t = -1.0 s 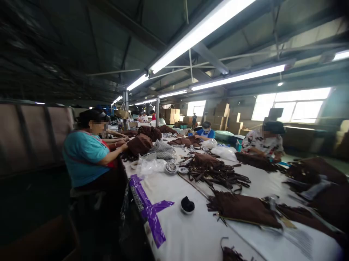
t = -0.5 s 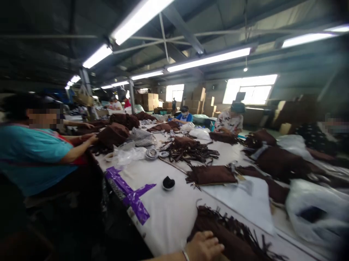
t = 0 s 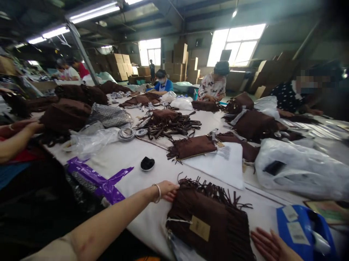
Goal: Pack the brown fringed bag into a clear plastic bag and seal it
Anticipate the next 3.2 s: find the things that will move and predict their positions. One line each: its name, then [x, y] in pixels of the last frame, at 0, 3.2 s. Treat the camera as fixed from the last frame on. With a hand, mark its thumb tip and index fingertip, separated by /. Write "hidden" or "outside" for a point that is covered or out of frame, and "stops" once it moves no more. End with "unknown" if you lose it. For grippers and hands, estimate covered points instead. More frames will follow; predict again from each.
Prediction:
brown fringed bag: [208, 223] [191, 191]
left hand: [182, 186]/[179, 192] [203, 151]/[203, 154]
right hand: [269, 227]/[256, 229] [218, 183]/[215, 178]

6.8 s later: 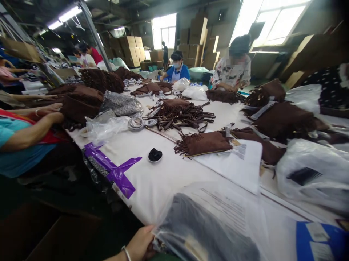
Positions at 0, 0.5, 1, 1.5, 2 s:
brown fringed bag: hidden [214, 234] [227, 237] [233, 221] [226, 219]
clear plastic bag: hidden [217, 227] [227, 232] [224, 221] [222, 229]

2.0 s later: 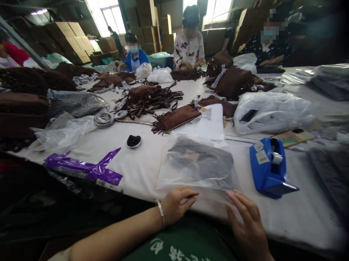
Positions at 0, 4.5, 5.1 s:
clear plastic bag: [197, 169] [194, 160] [194, 160]
right hand: [229, 210]/[229, 195] [259, 115]/[258, 120] [276, 114]/[280, 115]

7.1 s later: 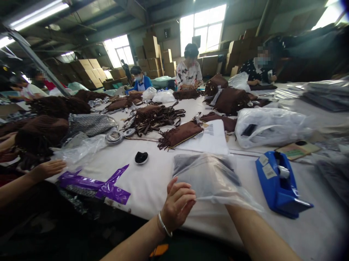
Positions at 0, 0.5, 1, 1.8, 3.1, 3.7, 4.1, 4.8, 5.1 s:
clear plastic bag: [210, 181] [206, 186] [208, 188] [207, 187] [207, 197] [209, 197] [217, 200] [218, 199] [215, 198]
piece of clear tape: hidden hidden hidden hidden [302, 202] [303, 204] [258, 192] [211, 180] [202, 182]
left hand: [192, 202]/[196, 202] [167, 208]/[184, 198] [165, 210]/[186, 199] [171, 189]/[172, 194] [198, 188]/[196, 186] [198, 188]/[197, 186] [198, 190]/[197, 185] [197, 189]/[196, 185] [181, 185]/[181, 182]

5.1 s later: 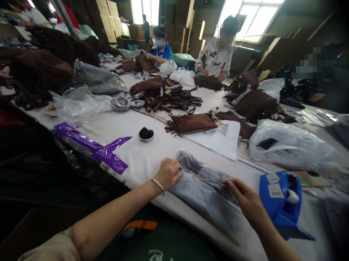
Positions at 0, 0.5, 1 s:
piece of clear tape: [206, 178] [185, 173] [188, 173]
right hand: [229, 184]/[224, 183] [185, 176]/[191, 179] [191, 172]/[195, 158]

